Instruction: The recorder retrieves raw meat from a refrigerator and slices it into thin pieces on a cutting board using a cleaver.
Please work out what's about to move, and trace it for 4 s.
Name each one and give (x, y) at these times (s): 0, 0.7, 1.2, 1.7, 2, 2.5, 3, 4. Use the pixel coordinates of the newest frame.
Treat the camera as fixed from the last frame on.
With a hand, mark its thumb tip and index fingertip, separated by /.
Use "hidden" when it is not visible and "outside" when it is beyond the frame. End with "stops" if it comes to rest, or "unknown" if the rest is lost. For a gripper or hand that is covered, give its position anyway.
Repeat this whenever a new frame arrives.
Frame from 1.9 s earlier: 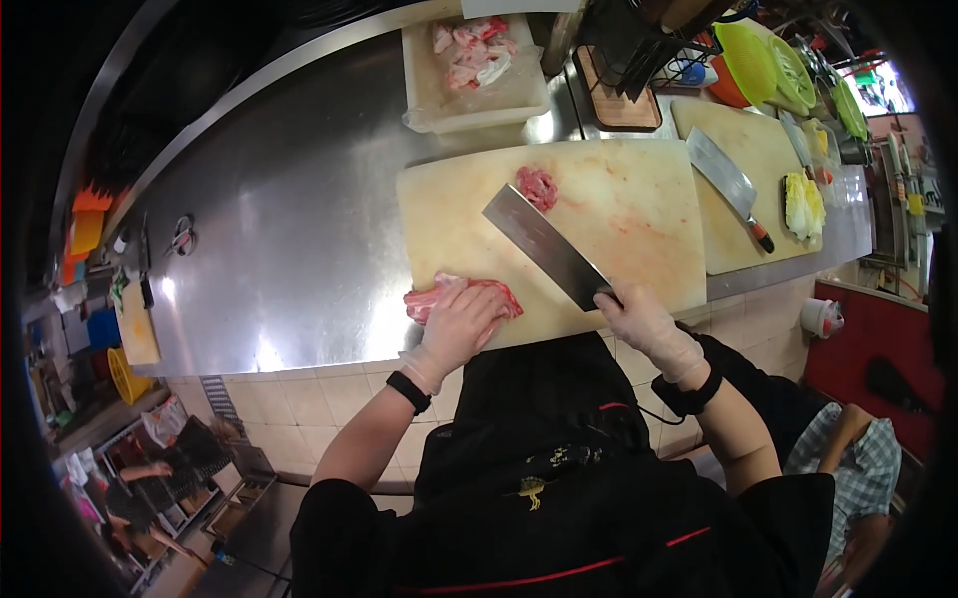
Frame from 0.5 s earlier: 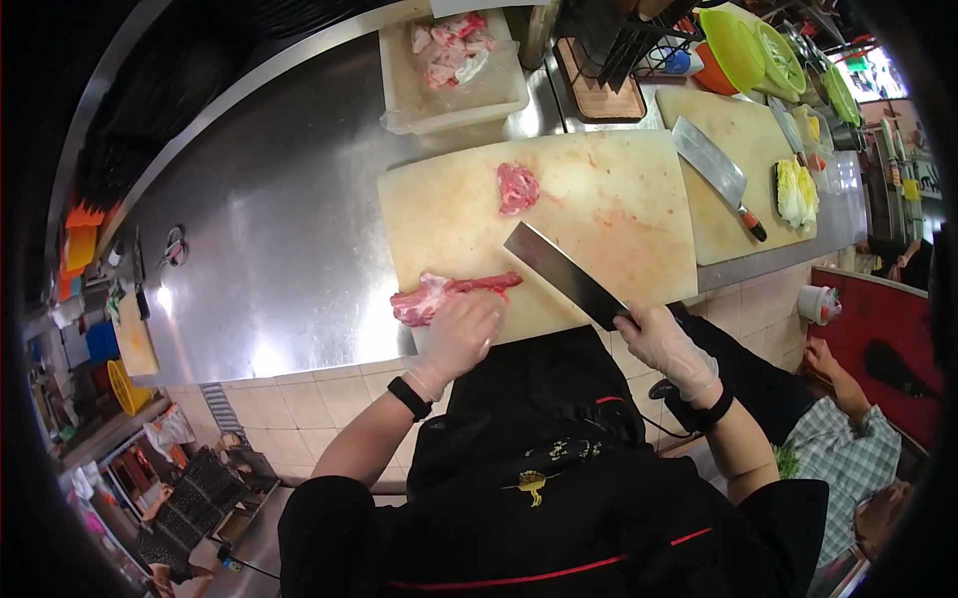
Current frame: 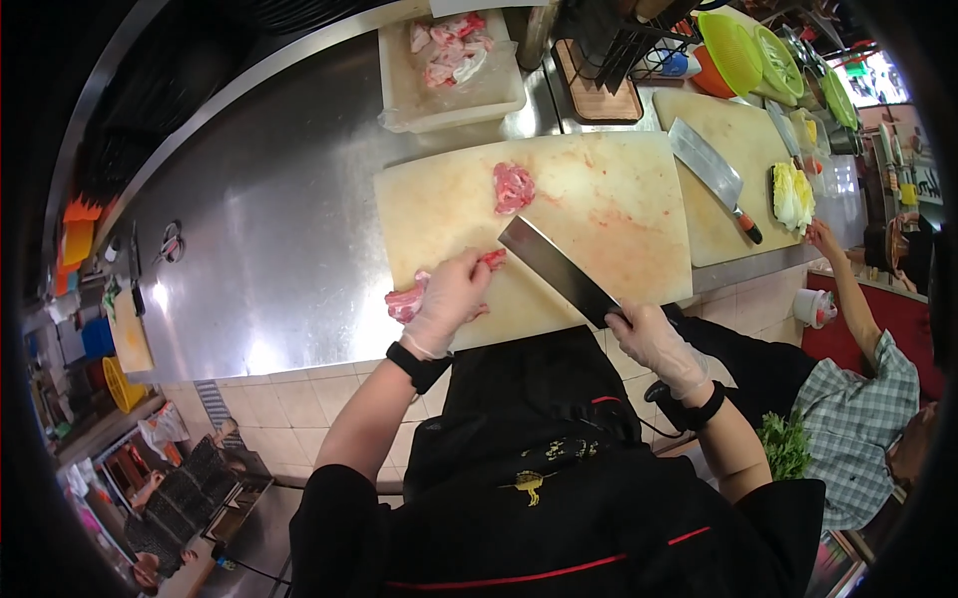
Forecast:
steel cleaver with dark blade: (561, 274) (563, 273) (557, 280) (576, 274) (561, 280) (558, 280) (557, 283) (537, 293)
left hand: (483, 272)/(485, 271) (491, 316)/(501, 293) (503, 300)/(506, 286) (503, 320)/(515, 302) (493, 335)/(509, 313) (510, 324)/(522, 308) (500, 320)/(510, 294) (501, 318)/(504, 300)

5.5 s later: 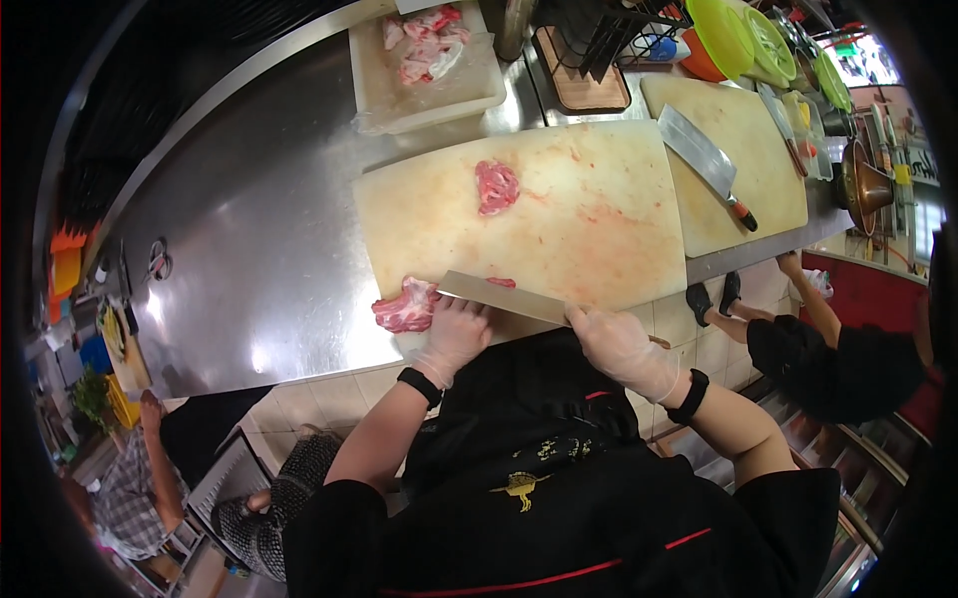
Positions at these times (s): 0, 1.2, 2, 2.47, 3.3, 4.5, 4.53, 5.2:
steel cleaver with dark blade: (509, 300) (587, 290) (527, 311) (525, 304) (570, 303) (582, 255) (581, 249) (503, 308)
thin strip of raw meat: hidden (524, 277) (502, 269) stops
right hand: (586, 333)/(572, 315) (631, 332)/(631, 338) (605, 346)/(592, 312) (603, 331)/(591, 309) (639, 321)/(634, 313) (637, 290)/(639, 286) (638, 285)/(639, 282) (583, 347)/(575, 319)

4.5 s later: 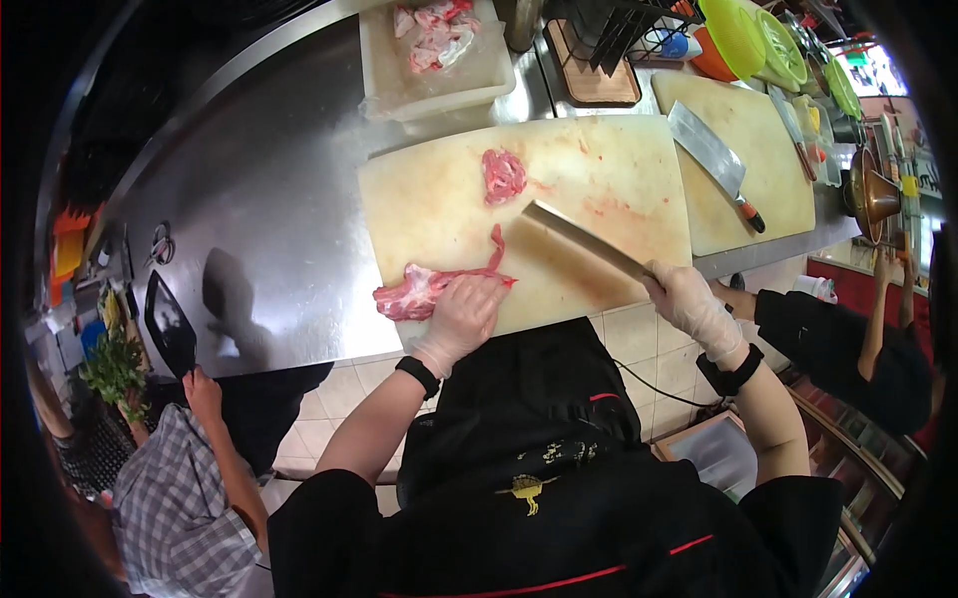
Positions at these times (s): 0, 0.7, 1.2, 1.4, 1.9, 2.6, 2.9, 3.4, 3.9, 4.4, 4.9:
steel cleaver with dark blade: (588, 242) (506, 299) (484, 288) (489, 287) (508, 291) (568, 212) (558, 283) (574, 231) (567, 256) (521, 294) (504, 300)
thin strip of raw meat: (495, 248) (495, 248) (495, 248) (495, 248) (495, 248) (495, 248) (495, 248) (509, 211) (524, 205) stops
right hand: (645, 281)/(646, 278) (587, 342)/(579, 312) (567, 324)/(558, 308) (567, 325)/(558, 315) (584, 327)/(578, 320) (636, 267)/(634, 256) (628, 314)/(627, 305) (630, 280)/(630, 272) (625, 305)/(626, 298) (590, 337)/(586, 324) (575, 341)/(570, 323)

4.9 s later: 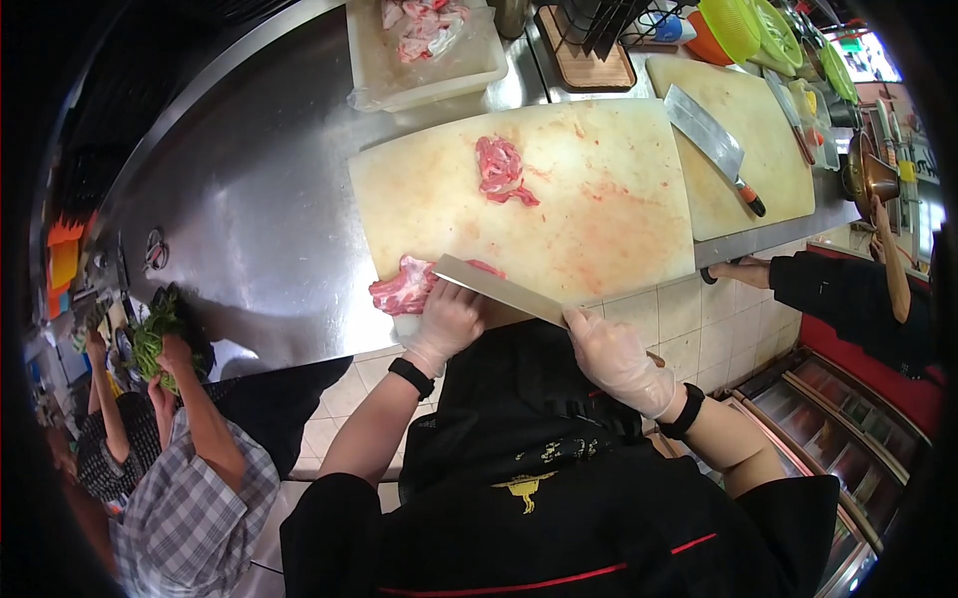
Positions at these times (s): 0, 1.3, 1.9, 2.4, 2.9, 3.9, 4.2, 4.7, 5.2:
steel cleaver with dark blade: (503, 292) (541, 301) (582, 269) (550, 285) (509, 289) (570, 293) (582, 295) (573, 265) (572, 253)
left hand: (479, 309)/(484, 285) (480, 308)/(484, 285) (482, 304)/(493, 284) (492, 314)/(502, 289) (485, 312)/(496, 281) (488, 309)/(494, 285) (491, 307)/(497, 282) (496, 312)/(501, 291) (502, 333)/(512, 320)
right hand: (576, 332)/(570, 313) (609, 341)/(610, 331) (625, 326)/(626, 332) (612, 321)/(615, 314) (592, 322)/(586, 310) (639, 313)/(638, 307) (648, 315)/(648, 310) (632, 306)/(635, 302) (623, 301)/(628, 299)

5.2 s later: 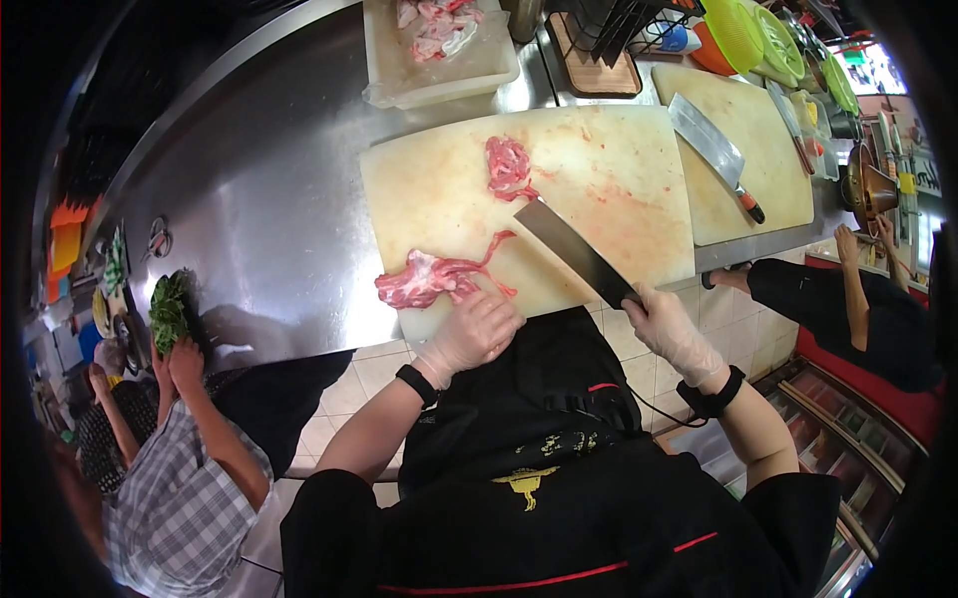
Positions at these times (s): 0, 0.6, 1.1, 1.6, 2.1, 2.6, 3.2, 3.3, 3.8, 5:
steel cleaver with dark blade: (576, 254) (548, 295) (588, 299) (591, 302) (572, 286) (513, 284) (475, 285) (469, 284) (470, 280) (617, 297)
thin strip of raw meat: (497, 244) (497, 244) (497, 244) (497, 244) (497, 244) (497, 244) (497, 244) (497, 244) (497, 244) (527, 267)
small red meat scrap: (506, 290) hidden hidden (443, 154) (418, 165) stops
left hand: (505, 331)/(516, 319) (503, 323)/(506, 310) (502, 308)/(505, 297) (446, 189)/(449, 174) (409, 217)/(417, 195) (465, 294)/(464, 282) (466, 292)/(461, 275) (465, 292)/(459, 274) (464, 292)/(461, 270) (513, 270)/(513, 260)
right hand: (625, 303)/(630, 301) (615, 315)/(615, 307) (655, 315)/(653, 311) (646, 331)/(647, 324) (627, 328)/(632, 327) (577, 334)/(572, 316) (555, 335)/(546, 320) (550, 333)/(543, 317) (552, 326)/(546, 314) (673, 335)/(672, 328)

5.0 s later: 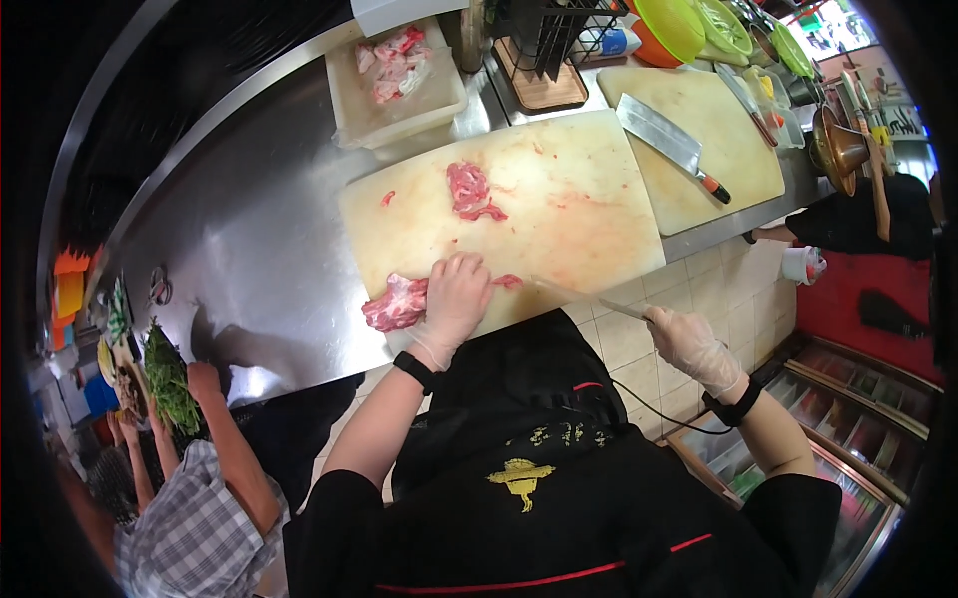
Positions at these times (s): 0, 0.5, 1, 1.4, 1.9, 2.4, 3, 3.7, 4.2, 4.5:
steel cleaver with dark blade: (591, 298) (559, 303) (554, 303) (554, 302) (582, 270) (555, 273) stops
large piece of raw meat: (407, 302) (406, 303) (401, 301) (401, 301) (401, 301) (421, 298) (404, 283) (409, 276) (426, 304) (420, 305)
thin strip of raw meat: (501, 281) (499, 279) (492, 274) (486, 267) (459, 178) hidden hidden hidden hidden hidden
left hand: (488, 286)/(487, 276) (484, 279)/(480, 279) (475, 263)/(473, 263) (470, 258)/(468, 255) (446, 185)/(455, 167) (410, 300)/(409, 292) (396, 269)/(412, 272) (421, 268)/(418, 253) (451, 301)/(449, 277) (470, 310)/(471, 293)
right hand: (652, 326)/(650, 319) (620, 328)/(617, 323) (631, 326)/(626, 314) (631, 323)/(627, 314) (636, 315)/(634, 304) (618, 315)/(612, 303) (610, 310)/(605, 301) stops

